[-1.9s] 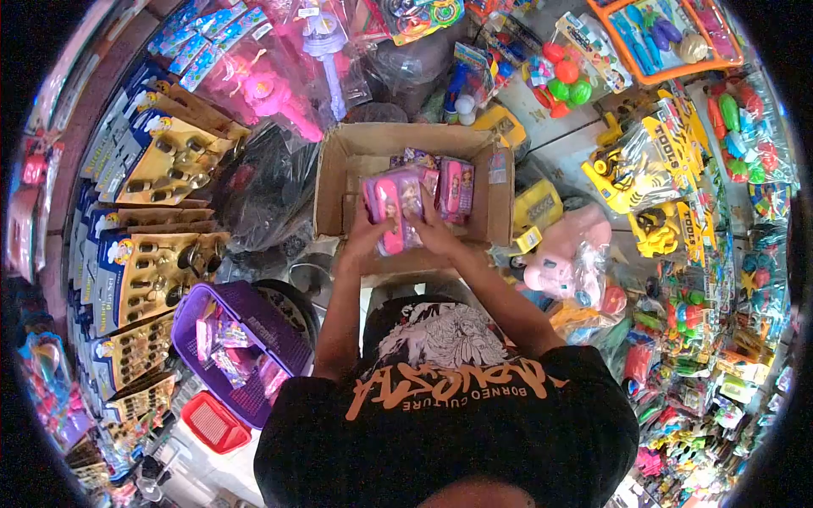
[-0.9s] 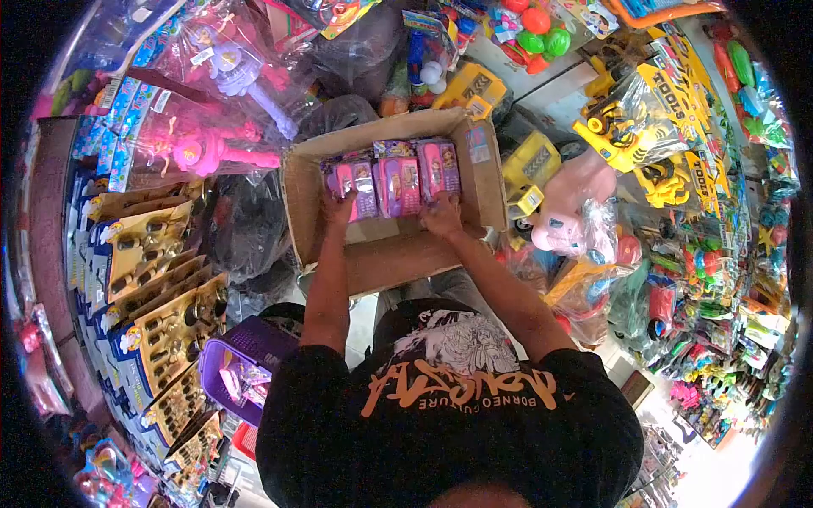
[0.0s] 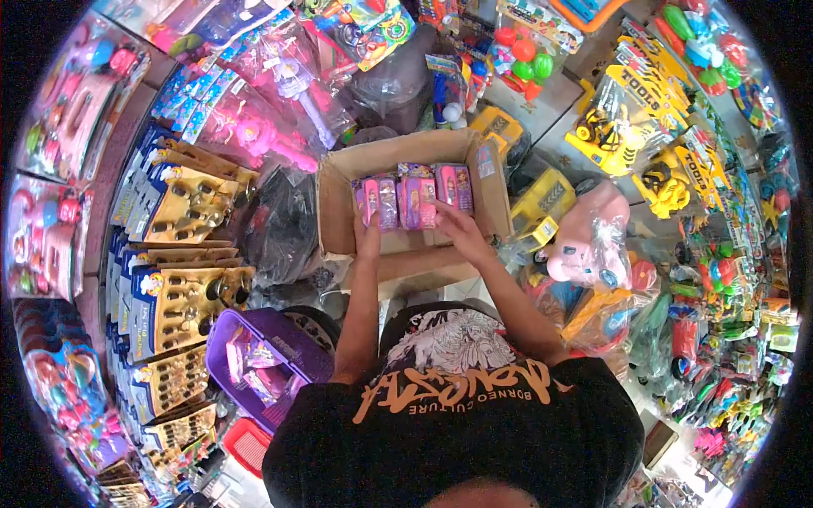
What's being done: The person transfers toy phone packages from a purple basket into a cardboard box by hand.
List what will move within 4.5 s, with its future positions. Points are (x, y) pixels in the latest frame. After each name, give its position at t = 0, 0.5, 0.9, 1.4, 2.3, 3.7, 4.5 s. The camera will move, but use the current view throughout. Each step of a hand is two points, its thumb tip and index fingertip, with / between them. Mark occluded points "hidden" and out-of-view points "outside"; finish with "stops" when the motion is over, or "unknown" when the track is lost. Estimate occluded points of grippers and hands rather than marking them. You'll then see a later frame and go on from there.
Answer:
pink and purple toy phone packages: hidden hidden (235, 356) (235, 356) (235, 356) (238, 352) (214, 392)
left hand: (375, 214)/(359, 212) (454, 309)/(452, 302) (418, 372)/(414, 368) (417, 398)/(412, 393) (356, 434)/(360, 430) (246, 368)/(226, 360) (216, 409)/(215, 402)
right hand: (440, 223)/(437, 203) (477, 323)/(476, 311) (488, 371)/(484, 367) (468, 348)/(470, 344) (354, 419)/(356, 414) (242, 358)/(246, 347) (225, 395)/(218, 378)

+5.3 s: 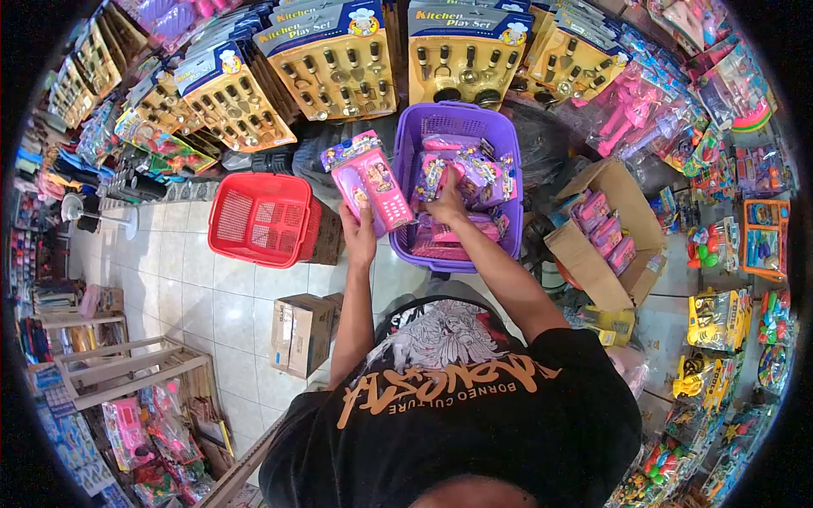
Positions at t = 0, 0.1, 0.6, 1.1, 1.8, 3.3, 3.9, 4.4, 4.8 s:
pink and purple toy phone packages: (368, 184) (367, 189) (408, 186) (422, 227) (503, 280) (649, 295) (642, 250) (641, 253) (632, 253)
left hand: (364, 203)/(360, 198) (363, 205)/(355, 197) (404, 205)/(386, 191) (423, 255)/(396, 227) (484, 298)/(474, 262) (642, 306)/(648, 274) (637, 248)/(626, 231) (644, 253)/(634, 238) (635, 249)/(625, 230)
right hand: (418, 206)/(455, 169) (423, 200)/(454, 163) (437, 185)/(457, 155) (451, 237)/(471, 194) (538, 286)/(573, 254) (658, 310)/(659, 301) (651, 266)/(658, 260) (651, 289)/(655, 288) (648, 285)/(655, 281)

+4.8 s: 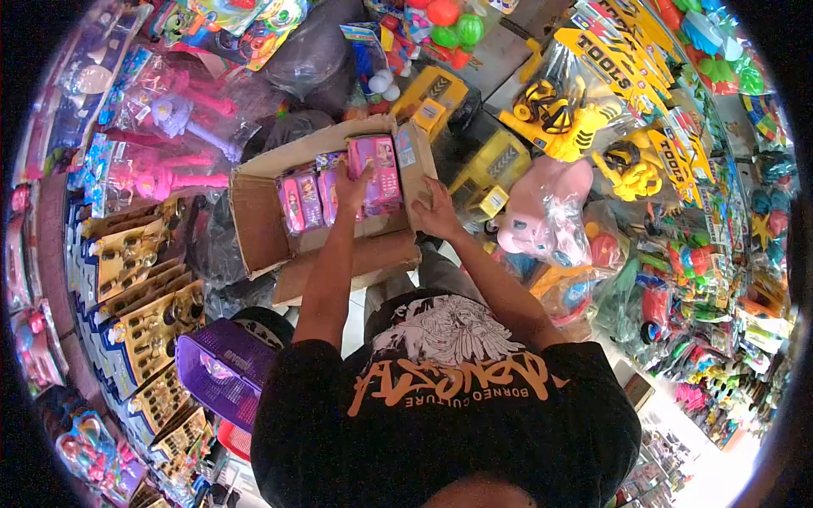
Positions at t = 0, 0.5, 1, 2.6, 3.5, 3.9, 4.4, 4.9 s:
pink and purple toy phone packages: hidden hidden hidden (228, 356) (228, 356) (223, 360) (225, 368) (228, 409)
left hand: (370, 166)/(345, 158) (361, 179)/(348, 169) (364, 210)/(346, 195) (406, 411)/(405, 408) (238, 453)/(236, 447) (224, 375)/(215, 371) (228, 387)/(214, 383) (213, 432)/(211, 428)
right hand: (414, 201)/(423, 177) (415, 201)/(436, 172) (439, 208)/(447, 191) (387, 349)/(389, 340) (223, 415)/(218, 402) (226, 381)/(206, 370) (227, 386)/(205, 382) (193, 405)/(187, 397)

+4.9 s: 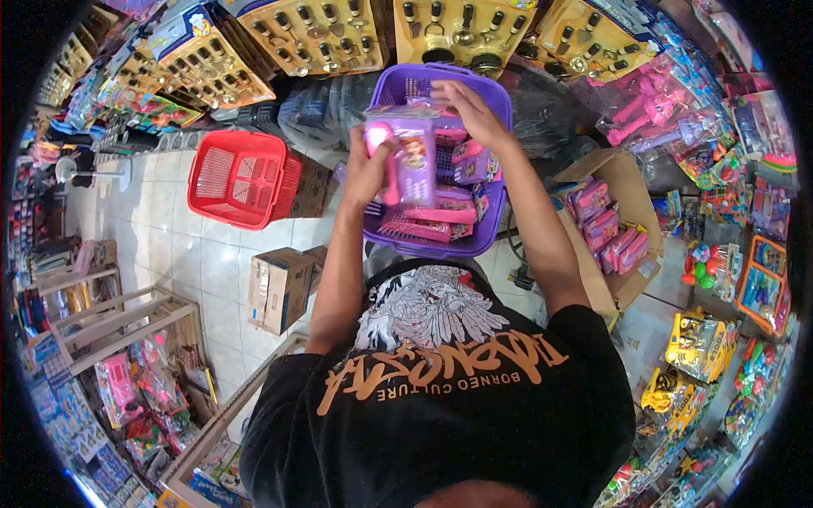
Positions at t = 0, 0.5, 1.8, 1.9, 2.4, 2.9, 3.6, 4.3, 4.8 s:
pink and purple toy phone packages: (401, 157) (374, 164) (397, 167) (393, 170) (426, 211) (504, 286) (576, 354) (635, 260) (606, 221)
left hand: (391, 139)/(378, 131) (355, 156)/(336, 144) (346, 176)/(364, 150) (343, 183)/(359, 154) (385, 220)/(392, 179) (501, 297)/(503, 244) (582, 366)/(585, 331) (638, 265)/(632, 239) (620, 221)/(601, 199)
right hand: (440, 102)/(432, 89) (431, 224)/(430, 181) (417, 205)/(454, 140) (408, 211)/(454, 160) (431, 239)/(456, 210) (517, 324)/(547, 295) (575, 380)/(603, 373) (629, 284)/(661, 278) (632, 277)/(645, 284)

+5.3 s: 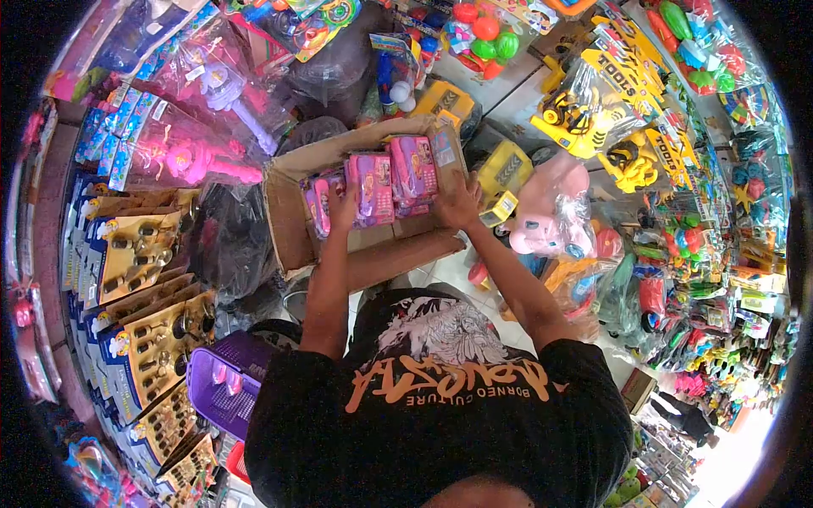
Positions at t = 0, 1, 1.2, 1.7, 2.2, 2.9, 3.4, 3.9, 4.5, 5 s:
pink and purple toy phone packages: (256, 378) (256, 378) (256, 378) (256, 378) (256, 378) (256, 378) (256, 378) (256, 378) (255, 375) (235, 420)
left hand: (355, 182)/(340, 183) (347, 204)/(370, 206) (340, 209)/(368, 208) (393, 269)/(387, 255) (413, 350)/(405, 340) (381, 409)/(376, 405) (341, 424)/(340, 419) (246, 463)/(238, 461) (256, 373)/(238, 358) (232, 421)/(226, 414)
right hand: (435, 197)/(457, 169) (409, 210)/(409, 175) (408, 206)/(415, 172) (440, 286)/(437, 280) (456, 353)/(445, 346) (427, 383)/(421, 375) (377, 402)/(374, 395) (275, 439)/(274, 432) (271, 403)/(266, 384) (253, 423)/(239, 408)

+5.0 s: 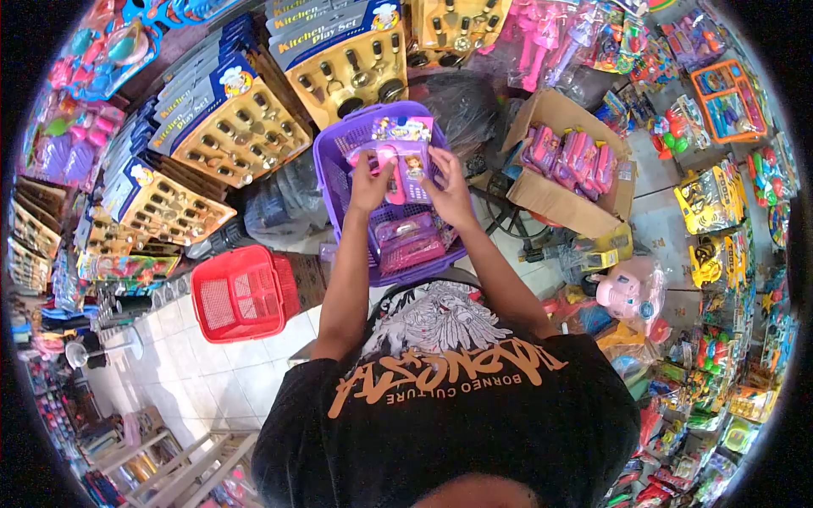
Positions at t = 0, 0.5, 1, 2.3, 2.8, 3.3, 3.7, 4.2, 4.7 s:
pink and purple toy phone packages: (403, 163) (354, 194) (340, 215) (466, 226) (580, 268) (609, 280) (606, 277) (628, 233) (617, 194)
left hand: (395, 161)/(385, 157) (348, 191)/(326, 182) (338, 212)/(313, 206) (437, 241)/(422, 193) (559, 249)/(550, 228) (600, 265)/(598, 250) (606, 258)/(599, 241) (628, 223)/(620, 203) (619, 194)/(605, 167)
right hand: (421, 181)/(435, 153) (400, 181)/(403, 164) (424, 262)/(406, 235) (499, 269)/(536, 224) (594, 285)/(618, 267) (624, 301)/(633, 289) (613, 292)/(618, 284) (640, 253)/(640, 245) (628, 205)/(627, 200)

